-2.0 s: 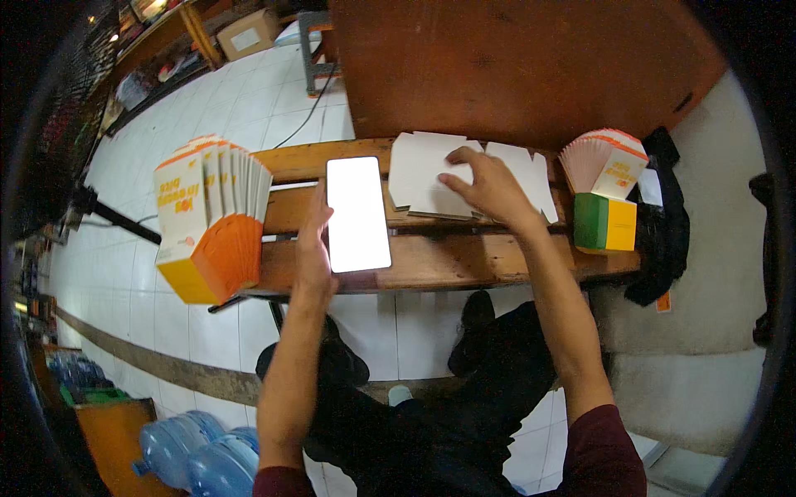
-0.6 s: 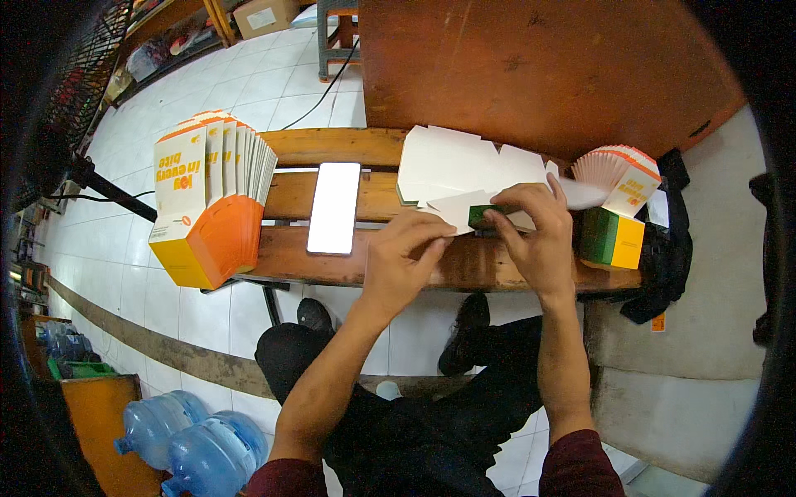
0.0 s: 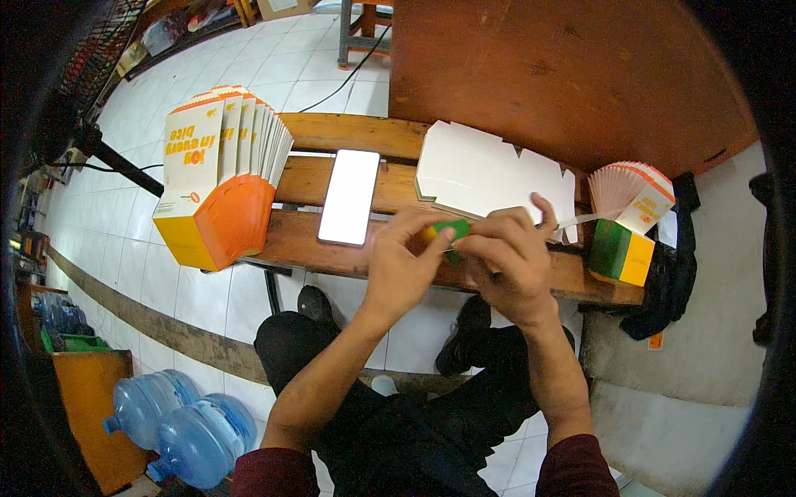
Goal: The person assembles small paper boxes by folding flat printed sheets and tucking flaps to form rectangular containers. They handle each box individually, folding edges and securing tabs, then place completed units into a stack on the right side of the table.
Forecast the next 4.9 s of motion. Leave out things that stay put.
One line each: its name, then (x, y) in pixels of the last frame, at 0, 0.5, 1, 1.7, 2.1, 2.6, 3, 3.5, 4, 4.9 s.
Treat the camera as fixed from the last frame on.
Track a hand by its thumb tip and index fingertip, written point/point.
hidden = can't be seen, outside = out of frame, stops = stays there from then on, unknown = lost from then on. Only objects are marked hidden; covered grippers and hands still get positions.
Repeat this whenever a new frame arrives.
printed paper box sheet: (479, 231) (464, 240) (479, 249) (500, 174) (479, 315) (465, 277) (473, 274) (472, 268) (463, 256) (430, 245)
left hand: (444, 229)/(444, 213) (440, 244)/(462, 218) (443, 258)/(465, 216) (485, 216)/(473, 183) (485, 244)/(483, 228) (475, 230)/(474, 213) (481, 240)/(482, 224) (482, 241)/(484, 225) (483, 245)/(488, 226) (471, 226)/(471, 210)
right hand: (461, 256)/(460, 248) (464, 251)/(464, 243) (475, 249)/(475, 239) (497, 272)/(530, 221) (533, 250)/(527, 241) (513, 239)/(514, 241) (496, 241)/(497, 240) (498, 242)/(498, 243) (499, 243)/(501, 245) (469, 267)/(488, 218)

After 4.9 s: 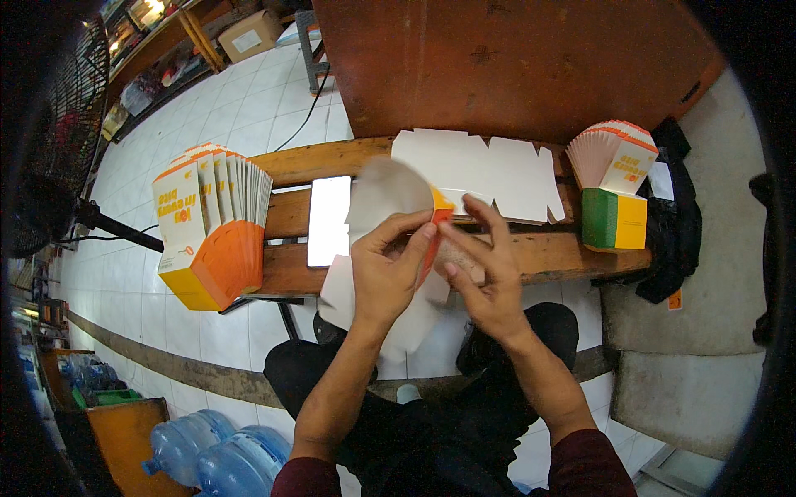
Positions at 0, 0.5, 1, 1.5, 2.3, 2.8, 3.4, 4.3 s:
printed paper box sheet: (400, 255) (464, 228) (447, 193) (403, 218) (410, 202) (448, 188) (424, 210) (456, 179)
left hand: (434, 229)/(434, 213) (469, 277)/(472, 246) (413, 225)/(438, 224) (403, 224)/(408, 209) (449, 237)/(447, 221) (461, 229)/(467, 208) (479, 239)/(469, 222) (441, 228)/(429, 193)
right hand: (445, 267)/(451, 217) (508, 266)/(574, 186) (431, 331)/(470, 256) (477, 262)/(457, 235) (507, 234)/(507, 232) (514, 234)/(514, 236) (492, 236)/(495, 238) (531, 212)/(532, 183)

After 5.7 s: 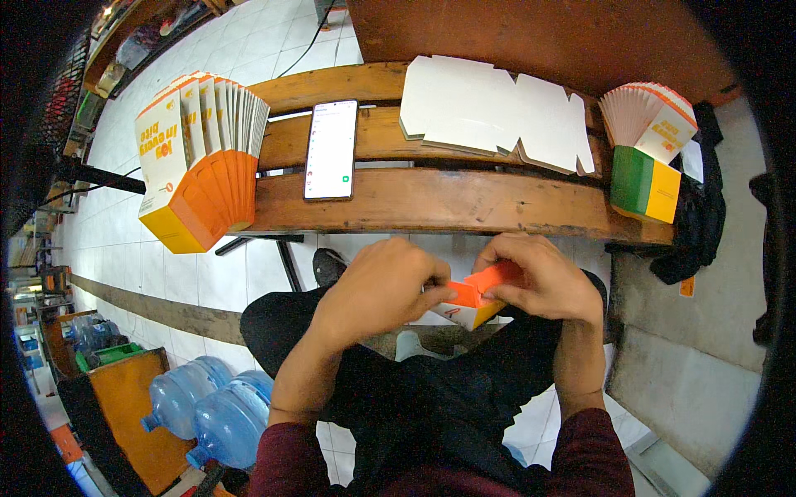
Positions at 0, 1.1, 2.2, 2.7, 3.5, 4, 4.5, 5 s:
printed paper box sheet: (473, 298) (443, 271) (431, 324) (473, 271) (472, 163) (496, 153) (474, 165) (479, 162)
left hand: (439, 302)/(433, 284) (442, 272)/(437, 270) (457, 281)/(465, 228) (470, 245)/(468, 179) (434, 155)/(430, 146) (456, 224)/(485, 191) (452, 231)/(479, 202) (442, 220)/(459, 194)
right hand: (492, 293)/(484, 267) (474, 274)/(472, 272) (485, 273)/(481, 256) (494, 233)/(507, 203) (483, 196)/(487, 183) (485, 228)/(479, 224) (482, 227)/(482, 224) (478, 223)/(476, 213)

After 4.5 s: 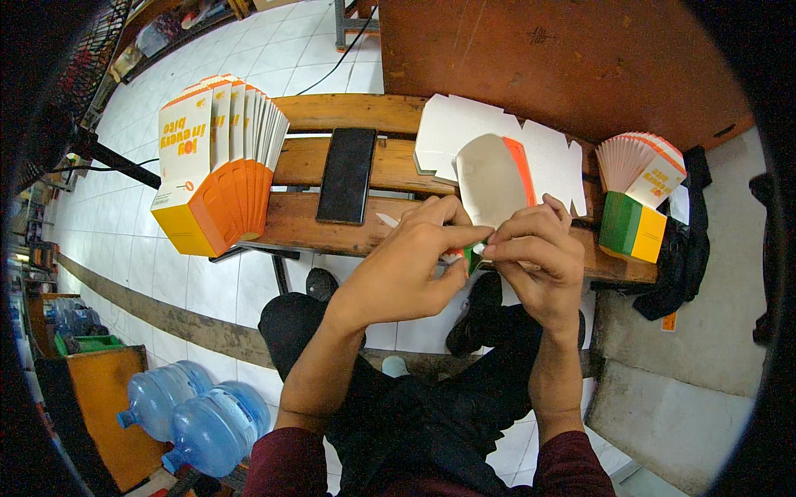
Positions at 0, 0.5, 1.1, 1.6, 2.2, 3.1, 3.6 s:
printed paper box sheet: (485, 205) (490, 203) (492, 206) (499, 212) (501, 247) (462, 222) (447, 207)
left hand: (460, 263)/(486, 238) (452, 252)/(468, 230) (459, 259)/(478, 238) (465, 267)/(482, 247) (492, 246)/(484, 217) (456, 211)/(460, 192) (479, 220)/(480, 200)
right hand: (487, 261)/(488, 259) (483, 257)/(483, 248) (481, 260)/(485, 250) (482, 253)/(495, 195) (498, 264)/(538, 189) (516, 231)/(516, 223) (497, 223)/(500, 218)

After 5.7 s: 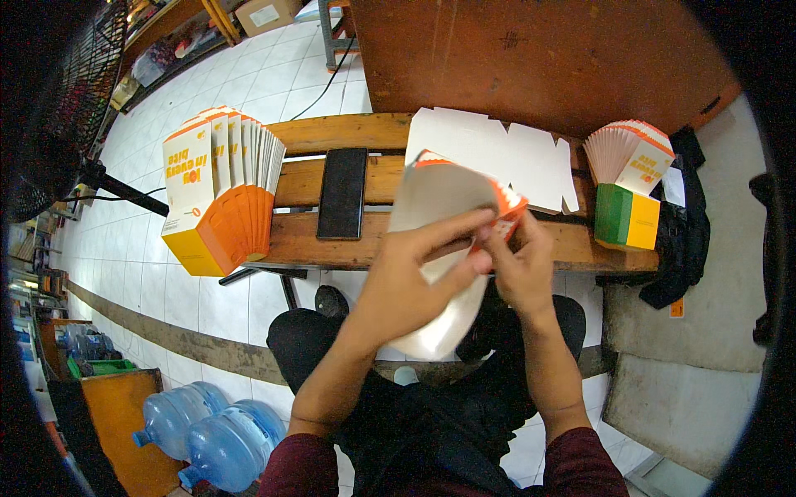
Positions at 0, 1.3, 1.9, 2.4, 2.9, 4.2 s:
printed paper box sheet: (448, 242) (494, 223) (447, 195) (523, 216) (634, 183) (630, 188)
printed paper box sheet: (491, 149) (491, 149) (491, 149) (491, 149) (491, 149) (470, 141)
left hand: (480, 253)/(481, 216) (443, 195)/(456, 205) (368, 177)/(357, 160) (456, 217)/(453, 177) (468, 227)/(473, 190) (404, 209)/(410, 185)
right hand: (476, 228)/(482, 203) (545, 201)/(523, 183) (502, 234)/(460, 180) (546, 267)/(511, 233) (620, 221)/(649, 197) (458, 191)/(445, 153)

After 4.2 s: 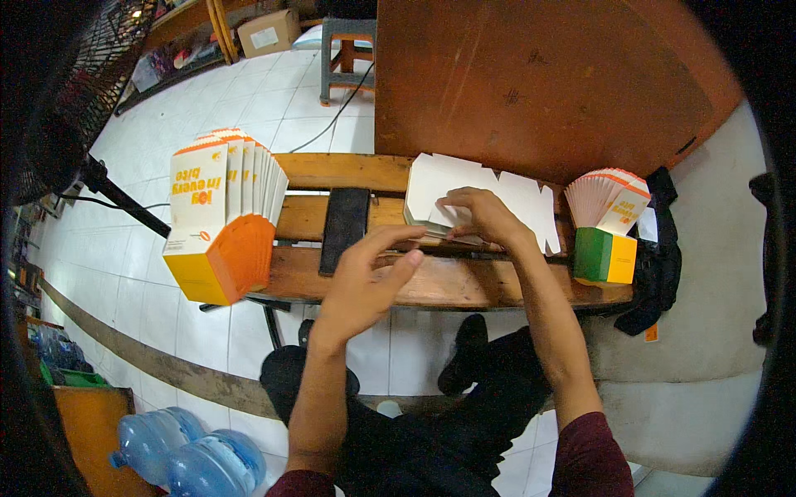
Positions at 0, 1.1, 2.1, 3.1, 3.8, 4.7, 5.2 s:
printed paper box sheet: (479, 196) (478, 215) (460, 229) (427, 238) (512, 251) (462, 290) (475, 284)
left hand: (419, 256)/(422, 233) (421, 251)/(413, 215) (440, 259)/(448, 231) (436, 277)/(448, 246) (449, 288)/(453, 263) (431, 246)/(426, 229) (438, 251)/(433, 237)
right hand: (451, 237)/(440, 201) (466, 219)/(470, 210) (464, 254)/(467, 247) (459, 260)/(455, 249) (550, 220)/(556, 183) (488, 247)/(489, 249) (490, 239)/(492, 242)

